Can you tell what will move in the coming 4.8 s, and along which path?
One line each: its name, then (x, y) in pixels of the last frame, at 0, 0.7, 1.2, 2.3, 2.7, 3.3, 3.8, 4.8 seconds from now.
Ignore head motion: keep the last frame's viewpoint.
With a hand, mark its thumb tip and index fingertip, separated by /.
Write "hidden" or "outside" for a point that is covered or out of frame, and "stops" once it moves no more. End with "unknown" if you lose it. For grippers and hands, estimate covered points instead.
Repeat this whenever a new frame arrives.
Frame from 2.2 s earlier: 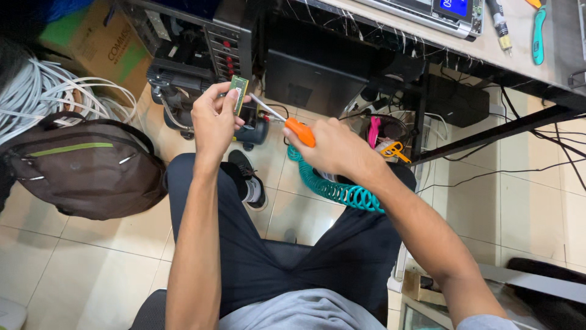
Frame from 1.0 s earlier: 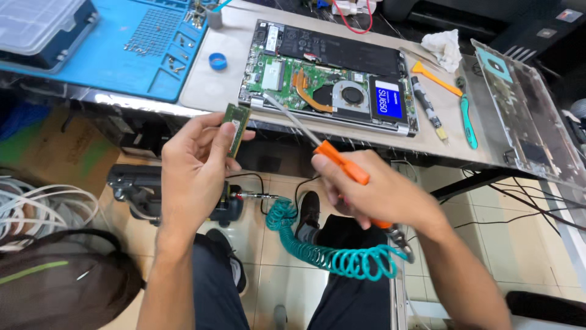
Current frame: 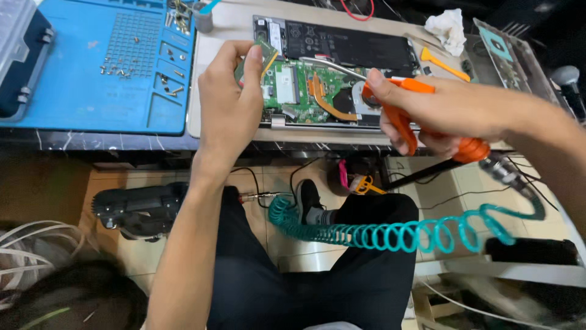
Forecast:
green RAM module: (263, 59) (273, 62) (270, 66) (271, 64) (271, 64) (270, 66) (270, 65) (251, 177)
orange air blow gun: (403, 92) (376, 87) (368, 85) (377, 114) (380, 126) (378, 107) (370, 91) (365, 220)
teal coiled air hose: (385, 236) (393, 248) (373, 249) (380, 262) (380, 274) (378, 261) (370, 248) (334, 327)
left hand: (256, 54)/(264, 63) (263, 57)/(269, 66) (261, 60)/(267, 68) (260, 60)/(266, 68) (261, 59)/(267, 69) (261, 60)/(267, 68) (261, 62)/(267, 70) (247, 177)/(253, 166)
right hand: (364, 84)/(411, 152) (325, 83)/(385, 124) (319, 85)/(383, 129) (323, 115)/(401, 163) (331, 127)/(407, 167) (331, 109)/(401, 149) (322, 94)/(398, 141) (358, 225)/(330, 221)

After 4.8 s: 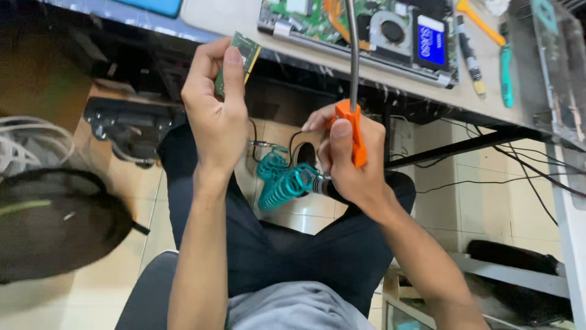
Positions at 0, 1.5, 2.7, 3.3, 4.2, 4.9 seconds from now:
green RAM module: (238, 64) (232, 168) (327, 51) outside outside outside
orange air blow gun: (352, 133) (257, 140) hidden hidden hidden hidden
teal coiled air hose: (282, 182) (255, 174) (271, 168) stops
left hand: (233, 58)/(243, 54) (235, 152)/(237, 155) (335, 46)/(328, 44) (348, 8)/outside (307, 1)/outside (307, 1)/outside
right hand: (342, 127)/(315, 136) (243, 138)/(257, 132) (319, 96)/(327, 96) (340, 6)/(347, 19) outside outside

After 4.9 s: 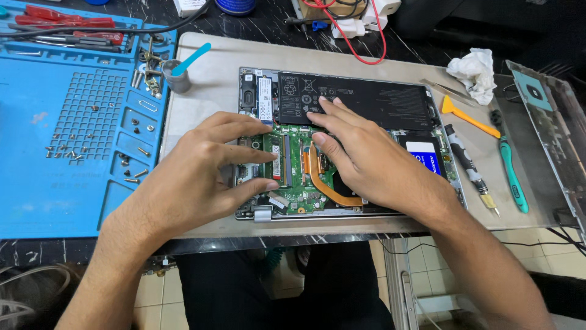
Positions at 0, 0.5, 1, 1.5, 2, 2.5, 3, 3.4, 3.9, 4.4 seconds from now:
green RAM module: (272, 160) (274, 160) (273, 161) (274, 160) (275, 160) (274, 160) (273, 160) (273, 158) (275, 166) (276, 174)
left hand: (277, 192)/(278, 166) (279, 194)/(281, 164) (281, 190)/(280, 167) (281, 190)/(282, 167) (284, 191)/(283, 166) (281, 194)/(280, 168) (278, 184)/(276, 177) (280, 179)/(276, 179) (305, 146)/(310, 127) (304, 135)/(316, 121)
right hand: (318, 144)/(310, 117) (318, 144)/(311, 121) (317, 145)/(309, 120) (314, 147)/(307, 119) (314, 149)/(307, 122) (312, 151)/(307, 121) (312, 151)/(306, 122) (316, 146)/(305, 117) (344, 125)/(333, 114) (320, 128)/(321, 124)

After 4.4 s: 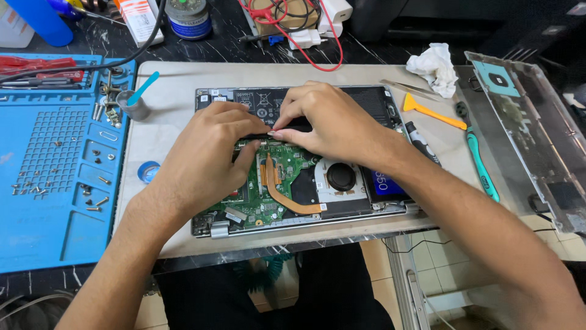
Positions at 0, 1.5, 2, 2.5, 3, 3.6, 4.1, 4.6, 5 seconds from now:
left hand: (258, 150)/(269, 134) (254, 155)/(269, 150) (250, 156)/(273, 147) (248, 158)/(274, 149) (263, 148)/(266, 150) (243, 153)/(268, 148) (250, 151)/(268, 146) (267, 139)/(269, 144) (267, 139)/(269, 147)
right hand: (275, 141)/(277, 137) (283, 143)/(286, 146) (283, 143)/(285, 145) (287, 140)/(286, 143) (276, 143)/(284, 144) (282, 148)/(281, 147) (286, 142)/(280, 143) (281, 139)/(283, 145) (289, 143)/(284, 150)

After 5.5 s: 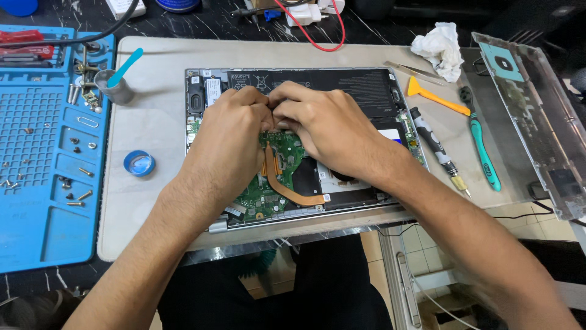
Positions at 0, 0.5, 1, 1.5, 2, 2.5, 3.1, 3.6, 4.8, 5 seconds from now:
silver laptop with exposed internals: (299, 145) (299, 145) (299, 145) (299, 145) (291, 138) (303, 143) (315, 120) (343, 124) (427, 284) (416, 262)
left hand: (265, 126)/(268, 135) (258, 131)/(267, 131) (256, 130)/(268, 128) (262, 114)/(268, 113) (305, 66)/(280, 72) (312, 54)/(280, 59) (331, 65)/(303, 22) (361, 68)/(354, 1) (465, 262)/(488, 250) (453, 269)/(484, 276)
right hand: (285, 125)/(279, 133) (283, 124)/(285, 129) (280, 123)/(280, 133) (309, 104)/(303, 99) (369, 235)/(389, 136) (362, 230)/(429, 129) (365, 218)/(476, 123) (374, 227)/(548, 140) (494, 140)/(452, 127) (462, 77)/(427, 61)

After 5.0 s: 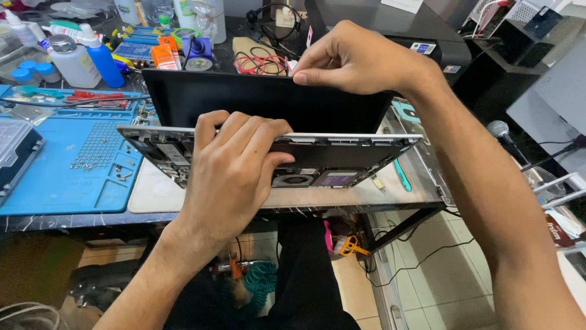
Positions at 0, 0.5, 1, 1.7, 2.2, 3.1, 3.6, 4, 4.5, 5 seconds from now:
silver laptop with exposed internals: (273, 147) (271, 161) (271, 165) (277, 145) (279, 144) (274, 148) (272, 146) (271, 149) (270, 156) (267, 157)
left hand: (291, 153)/(286, 139) (287, 160)/(289, 164) (276, 159)/(286, 166) (288, 146)/(263, 119) (172, 68)/(189, 96) (137, 101)/(194, 105) (136, 96)/(146, 97) (135, 112)/(171, 113) (115, 161)/(200, 138) (127, 158)/(190, 132)
right hand: (297, 88)/(295, 87) (278, 72)/(279, 77) (276, 86)/(281, 95) (362, 164)/(354, 140) (378, 161)/(370, 183) (379, 167)/(366, 189) (379, 166)/(351, 174) (380, 159)/(356, 148) (366, 140)/(344, 126) (364, 145)/(347, 126)

